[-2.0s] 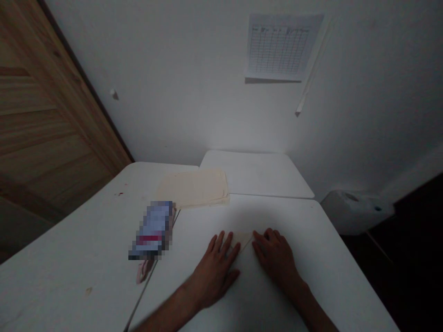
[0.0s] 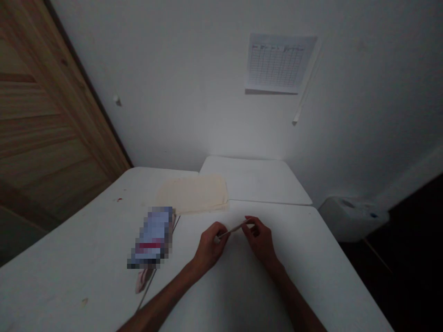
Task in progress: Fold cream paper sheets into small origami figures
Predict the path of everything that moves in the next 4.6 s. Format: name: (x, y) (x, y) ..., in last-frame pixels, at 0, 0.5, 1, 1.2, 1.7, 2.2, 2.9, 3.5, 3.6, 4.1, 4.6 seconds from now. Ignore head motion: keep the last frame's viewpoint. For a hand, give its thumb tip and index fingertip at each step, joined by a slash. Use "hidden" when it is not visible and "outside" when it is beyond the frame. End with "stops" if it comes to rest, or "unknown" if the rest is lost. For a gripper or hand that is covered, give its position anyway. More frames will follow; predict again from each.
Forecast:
small folded cream paper: (234, 230) (236, 229) (239, 230) (239, 229) (236, 231) (232, 237) (234, 241) (233, 241) (233, 241) (232, 243) (232, 245)
left hand: (229, 233)/(226, 238) (230, 237)/(230, 237) (232, 237)/(232, 234) (232, 238)/(233, 233) (231, 239)/(233, 225) (223, 238)/(229, 226) (222, 243)/(233, 236) (224, 243)/(231, 235) (223, 240)/(229, 234) (225, 239)/(230, 232) (225, 242)/(235, 237)
right hand: (245, 225)/(245, 219) (244, 230)/(242, 222) (244, 232)/(243, 221) (244, 233)/(243, 220) (240, 234)/(239, 219) (241, 237)/(236, 226) (246, 242)/(238, 238) (244, 243)/(236, 236) (244, 241)/(237, 234) (242, 240)/(236, 234) (244, 245)/(233, 239)

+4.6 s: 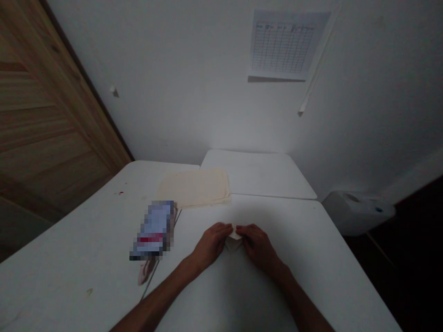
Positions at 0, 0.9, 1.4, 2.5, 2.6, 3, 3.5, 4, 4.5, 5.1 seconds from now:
left hand: (226, 236)/(237, 231) (229, 243)/(239, 237) (227, 249)/(238, 247) (232, 257)/(237, 252) (232, 258)/(237, 255) (232, 258)/(236, 261) (236, 250)/(236, 253) (236, 250)/(237, 253) (236, 249)/(237, 253) (234, 248)/(235, 250)
right hand: (246, 239)/(235, 233) (246, 237)/(238, 232) (249, 248)/(237, 246) (243, 251)/(238, 252) (243, 251)/(238, 251) (244, 249)/(237, 245) (242, 237)/(237, 236) (243, 239)/(236, 233) (252, 251)/(249, 251) (241, 241)/(233, 230)

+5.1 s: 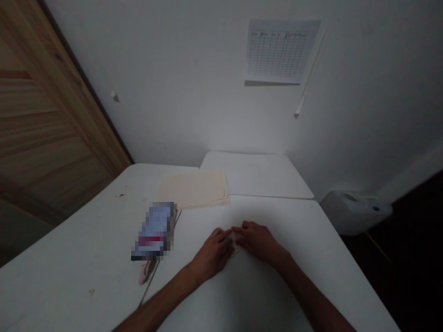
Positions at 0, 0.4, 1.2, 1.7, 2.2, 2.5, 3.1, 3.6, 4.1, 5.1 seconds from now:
small folded cream paper: (234, 240) (233, 242) (234, 244) (232, 243) (232, 242) (232, 241) (232, 243) (235, 243) (233, 241) (232, 226)
left hand: (232, 248)/(234, 249) (230, 251)/(231, 245) (228, 271)/(237, 248) (225, 284)/(237, 259) (228, 272)/(235, 259) (230, 263)/(237, 250) (228, 265)/(235, 260) (228, 253)/(232, 258) (225, 248)/(228, 230) (229, 234)/(234, 230)
right hand: (239, 241)/(232, 231) (238, 240)/(233, 231) (238, 240)/(232, 230) (238, 242)/(233, 230) (238, 244)/(234, 229) (238, 243)/(235, 227) (238, 242)/(235, 233) (247, 247)/(246, 248) (243, 240)/(242, 236) (238, 232)/(232, 231)

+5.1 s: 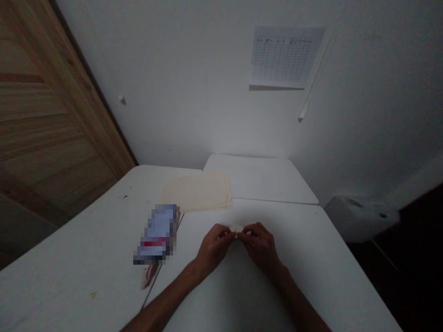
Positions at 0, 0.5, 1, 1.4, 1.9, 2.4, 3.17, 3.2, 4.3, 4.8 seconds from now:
small folded cream paper: (236, 231) (236, 227) (236, 228) (234, 229) (236, 228) (237, 227) (236, 228) (236, 227) (239, 238) (240, 240)
left hand: (232, 238)/(237, 235) (230, 237)/(235, 234) (224, 230)/(227, 229) (225, 229)/(225, 219) (226, 236)/(229, 222) (230, 233)/(231, 222) (224, 230)/(228, 220) (224, 230)/(228, 220) (225, 240)/(235, 226) (232, 239)/(241, 230)
right hand: (242, 237)/(236, 236) (247, 234)/(242, 234) (251, 232)/(246, 229) (250, 234)/(246, 229) (247, 234)/(246, 227) (248, 234)/(246, 226) (253, 227)/(248, 222) (254, 227)/(248, 222) (247, 232)/(244, 230) (248, 233)/(246, 233)

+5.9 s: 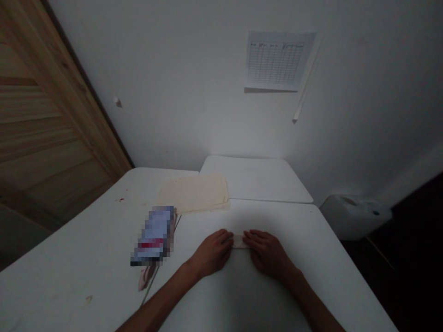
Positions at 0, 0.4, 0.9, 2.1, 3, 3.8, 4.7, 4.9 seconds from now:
small folded cream paper: (238, 241) (239, 241) (238, 239) (240, 245) (237, 246) (241, 244) (249, 243) (252, 243)
left hand: (229, 250)/(237, 246) (234, 245)/(235, 249) (234, 243)/(237, 235) (239, 237)/(242, 239) (228, 237)/(230, 243) (240, 247)/(241, 249) (241, 246)/(243, 249) (247, 253)/(250, 246)
right hand: (254, 252)/(241, 240) (249, 244)/(244, 241) (247, 240)/(242, 231) (243, 238)/(242, 234) (244, 238)/(244, 237) (247, 241)/(243, 241) (259, 247)/(254, 239) (261, 253)/(254, 237)

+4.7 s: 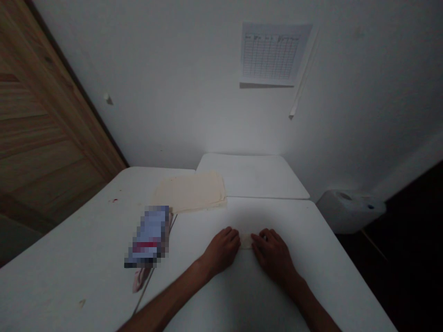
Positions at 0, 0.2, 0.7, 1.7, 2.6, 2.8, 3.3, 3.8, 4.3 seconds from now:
left hand: (238, 244)/(241, 246) (244, 251)/(247, 243) (245, 238)/(244, 242) (246, 246)/(249, 242) (242, 244)/(246, 242) (241, 245)/(248, 240) (241, 245)/(248, 239) (239, 246)/(244, 245) (244, 241)/(250, 239)
right hand: (257, 244)/(251, 236) (259, 250)/(252, 234) (263, 237)/(259, 232) (256, 243)/(248, 232) (257, 242)/(251, 232) (258, 242)/(250, 234) (264, 247)/(257, 236) (268, 246)/(265, 243) (256, 234)/(251, 231)

